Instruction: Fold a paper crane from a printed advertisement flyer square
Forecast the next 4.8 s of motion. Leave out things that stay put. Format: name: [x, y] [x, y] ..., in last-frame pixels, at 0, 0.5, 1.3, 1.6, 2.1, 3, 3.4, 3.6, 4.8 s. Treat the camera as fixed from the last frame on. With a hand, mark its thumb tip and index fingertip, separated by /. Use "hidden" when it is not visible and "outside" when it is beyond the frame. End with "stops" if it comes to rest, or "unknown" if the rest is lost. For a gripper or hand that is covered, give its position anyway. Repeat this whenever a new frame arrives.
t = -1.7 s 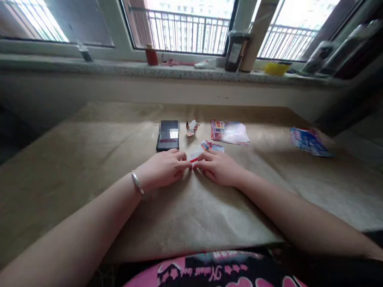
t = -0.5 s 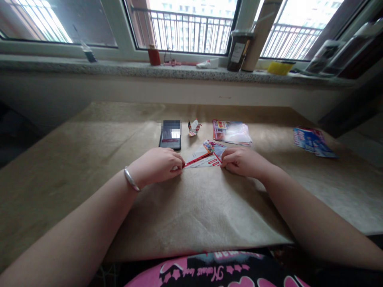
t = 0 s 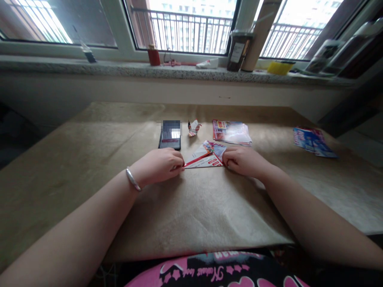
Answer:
folded printed flyer square: [206, 157] [205, 155] [205, 161] [205, 163] [206, 164] [207, 164] [210, 166] [210, 166] [206, 164]
left hand: [183, 169]/[180, 171] [189, 166]/[191, 164] [197, 179]/[202, 176] [199, 179]/[203, 177] [194, 180]/[203, 175] [195, 178]/[208, 173] [200, 185]/[212, 173] [200, 184]/[211, 173] [196, 170]/[202, 163]
right hand: [230, 162]/[227, 168] [217, 164]/[214, 156] [221, 159]/[210, 155] [217, 158]/[207, 153] [213, 162]/[209, 153] [218, 163]/[214, 157] [224, 170]/[212, 156] [224, 171]/[212, 159] [223, 174]/[219, 164]

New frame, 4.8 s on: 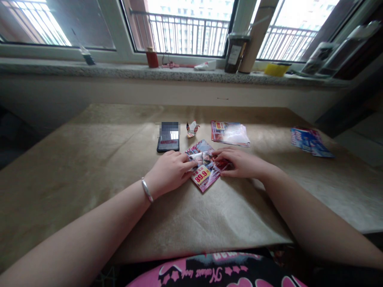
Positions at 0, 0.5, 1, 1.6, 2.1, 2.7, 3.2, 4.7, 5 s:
left hand: [194, 172]/[199, 165] [198, 180]/[209, 174] [198, 182]/[208, 175] [199, 184]/[211, 176] [199, 183]/[211, 176] [200, 184]/[212, 179] [201, 185]/[212, 178] [200, 180]/[205, 168] [200, 180]/[204, 166]
right hand: [220, 175]/[216, 165] [221, 173]/[213, 168] [220, 169]/[214, 170] [214, 166]/[211, 167] [216, 160]/[215, 162] [217, 157]/[215, 158] [218, 156]/[216, 157] [218, 161]/[221, 159] [217, 162]/[220, 160]

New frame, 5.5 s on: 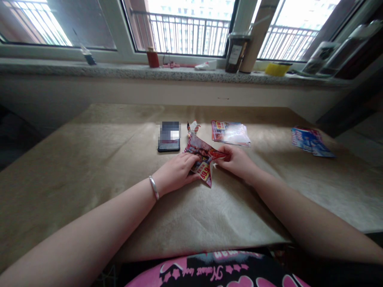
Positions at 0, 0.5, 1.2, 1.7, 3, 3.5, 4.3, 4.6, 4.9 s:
folded printed flyer square: [203, 159] [203, 160] [205, 165] [206, 159] [206, 158] [204, 153] stops
left hand: [200, 177]/[200, 162] [196, 174]/[201, 160] [196, 171]/[205, 152] [197, 166]/[196, 164] [194, 163]/[203, 152] [201, 169]/[204, 157] [200, 165]/[199, 162] [198, 162]/[198, 162] [197, 160]/[197, 161]

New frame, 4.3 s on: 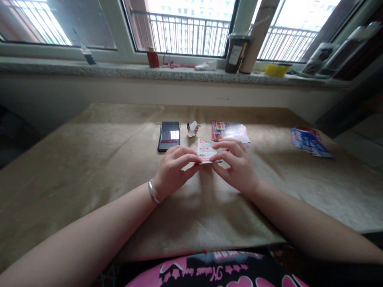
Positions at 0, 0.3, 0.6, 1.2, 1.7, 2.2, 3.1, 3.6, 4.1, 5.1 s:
left hand: [200, 165]/[200, 163] [199, 163]/[199, 163] [198, 161]/[197, 161] [198, 162]/[197, 163] [198, 162]/[196, 164] [197, 165]/[197, 165] [200, 168]/[197, 171] stops
right hand: [214, 161]/[212, 163] [213, 163]/[211, 161] [214, 162]/[212, 162] [216, 160]/[214, 159] [218, 159]/[216, 160] [212, 164]/[209, 166] [208, 168]/[206, 170] [208, 168]/[207, 169] stops

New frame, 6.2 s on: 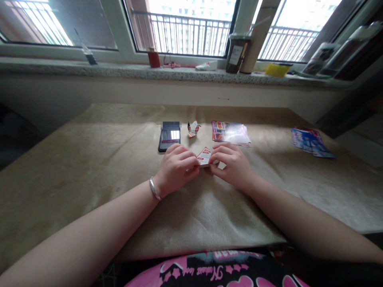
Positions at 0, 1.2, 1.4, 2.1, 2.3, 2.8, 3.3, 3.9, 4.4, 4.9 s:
left hand: [198, 165]/[197, 168] [197, 162]/[194, 164] [196, 161]/[193, 162] [188, 154]/[188, 154] [188, 151]/[189, 150] [190, 153]/[189, 151] [193, 160]/[196, 156] [188, 154]/[191, 152] [188, 157]/[186, 154] [192, 163]/[193, 164]
right hand: [212, 164]/[211, 166] [215, 161]/[213, 165] [216, 160]/[215, 163] [219, 160]/[218, 162] [216, 160]/[215, 162] [213, 161]/[213, 163] [216, 157]/[212, 151] [215, 160]/[213, 161] [213, 169]/[210, 171] [215, 168]/[211, 169]

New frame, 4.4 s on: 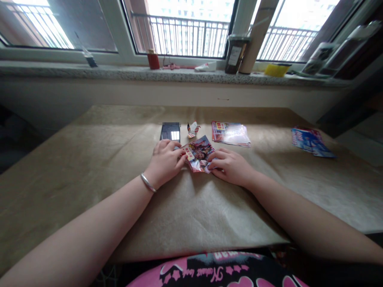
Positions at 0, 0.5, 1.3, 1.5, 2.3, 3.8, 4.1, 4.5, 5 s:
left hand: [187, 157]/[186, 155] [192, 164]/[192, 165] [197, 176]/[205, 170] [195, 177]/[203, 175] [200, 179]/[210, 175] [201, 184]/[214, 179] [202, 185]/[213, 180] [200, 185]/[212, 179] [201, 184]/[210, 176]
right hand: [213, 169]/[210, 171] [214, 168]/[211, 170] [213, 168]/[209, 168] [211, 166]/[209, 168] [214, 162]/[211, 164] [214, 155]/[213, 154] [213, 152]/[212, 153] [212, 152]/[212, 153] [213, 154]/[212, 143]

